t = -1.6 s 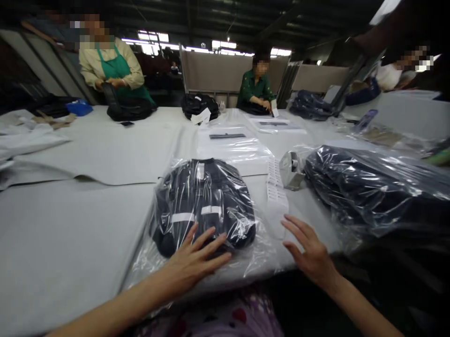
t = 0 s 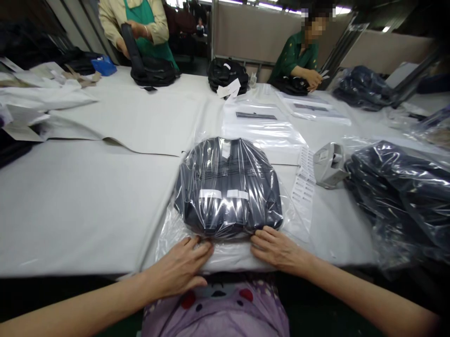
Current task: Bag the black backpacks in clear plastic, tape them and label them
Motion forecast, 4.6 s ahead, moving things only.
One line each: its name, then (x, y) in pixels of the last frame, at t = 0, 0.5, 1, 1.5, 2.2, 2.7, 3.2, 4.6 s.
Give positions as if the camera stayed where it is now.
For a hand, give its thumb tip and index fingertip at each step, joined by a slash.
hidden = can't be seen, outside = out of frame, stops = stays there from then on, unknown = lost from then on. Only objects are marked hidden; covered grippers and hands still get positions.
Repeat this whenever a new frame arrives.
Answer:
left hand: (206, 283)/(216, 250) (208, 255)/(214, 250) (216, 253)/(209, 259) (220, 276)/(218, 249) (204, 256)/(207, 255) (205, 240)/(212, 236) (206, 221)/(211, 228) (203, 208)/(193, 209)
right hand: (257, 258)/(255, 251) (256, 267)/(258, 255) (262, 250)/(256, 249) (263, 248)/(257, 249) (265, 247)/(258, 249) (264, 244)/(258, 243) (257, 221)/(251, 223) (246, 206)/(254, 218)

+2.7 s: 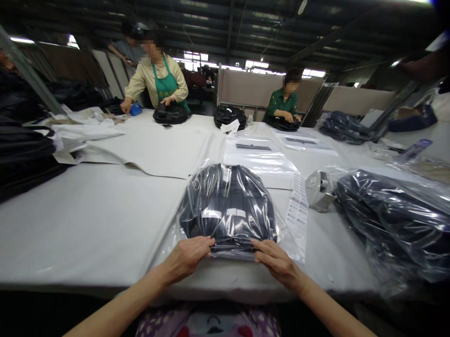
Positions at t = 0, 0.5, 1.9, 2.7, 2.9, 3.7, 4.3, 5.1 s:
left hand: (206, 252)/(213, 249) (208, 234)/(212, 242) (206, 223)/(198, 223) (231, 243)/(238, 225) (230, 243)/(229, 226) (229, 238)/(226, 235) (225, 240)/(234, 233) (231, 250)/(242, 229)
right hand: (260, 259)/(254, 257) (253, 236)/(249, 238) (244, 224)/(252, 237) (246, 223)/(252, 236) (251, 226)/(252, 236) (251, 230)/(250, 234) (251, 235)/(247, 234) (249, 215)/(250, 223)

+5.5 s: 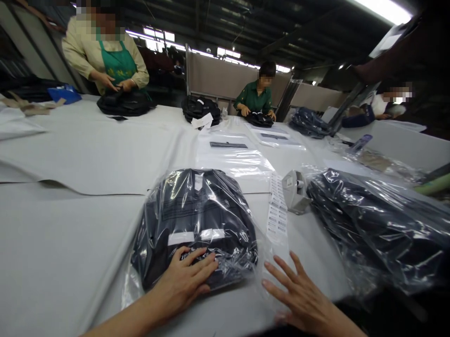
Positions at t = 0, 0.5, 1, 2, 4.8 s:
left hand: (205, 284)/(219, 266) (205, 282)/(219, 264) (204, 281)/(219, 266) (204, 277)/(221, 266) (193, 275)/(221, 264)
right hand: (282, 312)/(267, 286) (267, 240)/(266, 244) (232, 266)/(226, 247) (224, 253)/(228, 253) (289, 217)/(289, 221)

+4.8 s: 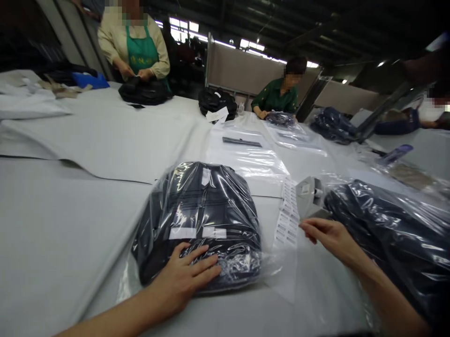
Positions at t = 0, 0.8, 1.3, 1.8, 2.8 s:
black backpack in clear plastic bag: (199, 227) (185, 223) (183, 223) (168, 232) (152, 244)
left hand: (189, 275)/(220, 269) (199, 279)/(219, 272) (201, 282)/(220, 273) (199, 290)/(198, 281) (104, 280)/(111, 287)
right hand: (302, 230)/(302, 234) (224, 262)/(223, 259) (210, 234)/(212, 248) (191, 293)/(192, 245) (182, 263)/(182, 271)

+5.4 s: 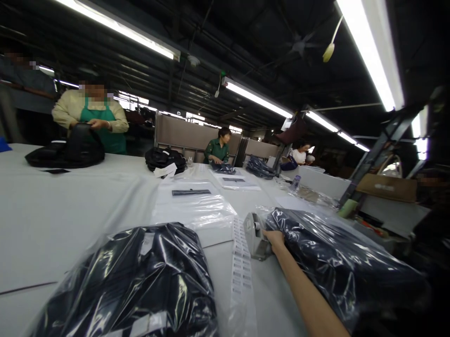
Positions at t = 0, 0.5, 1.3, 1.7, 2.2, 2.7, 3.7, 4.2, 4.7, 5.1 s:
black backpack in clear plastic bag: (134, 292) (134, 292) outside outside outside outside outside outside outside outside

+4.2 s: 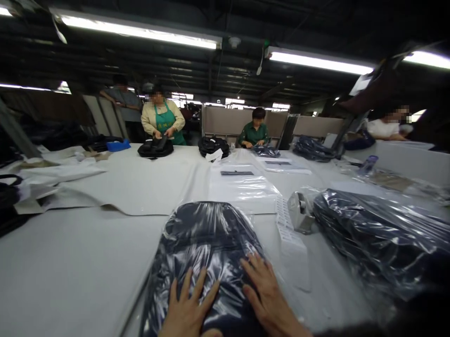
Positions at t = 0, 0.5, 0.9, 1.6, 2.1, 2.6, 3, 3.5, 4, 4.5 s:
black backpack in clear plastic bag: (207, 276) (205, 254) stops
strip of barcode labels: (291, 242) (291, 242) (285, 233) (287, 234) (287, 230) (287, 230) (287, 228) (277, 227) stops
small white barcode sticker: hidden hidden hidden hidden (295, 243) (292, 237) (301, 233) (226, 213) (207, 221) (211, 223)
left hand: (220, 329)/(221, 280) (238, 247)/(241, 243) (280, 253)/(274, 235) (281, 250)/(282, 239) (288, 246)/(287, 236) (287, 238)/(288, 244) (294, 239)/(289, 239) (220, 261)/(226, 237) (217, 266)/(226, 254) (217, 267)/(226, 253)
right hand: (249, 286)/(245, 263) (295, 248)/(296, 252) (293, 250)/(294, 253) (295, 250)/(292, 245) (295, 247)/(299, 240) (295, 241)/(292, 237) (303, 235)/(305, 236) (228, 212)/(229, 216) (208, 220)/(210, 223) (212, 222)/(213, 225)

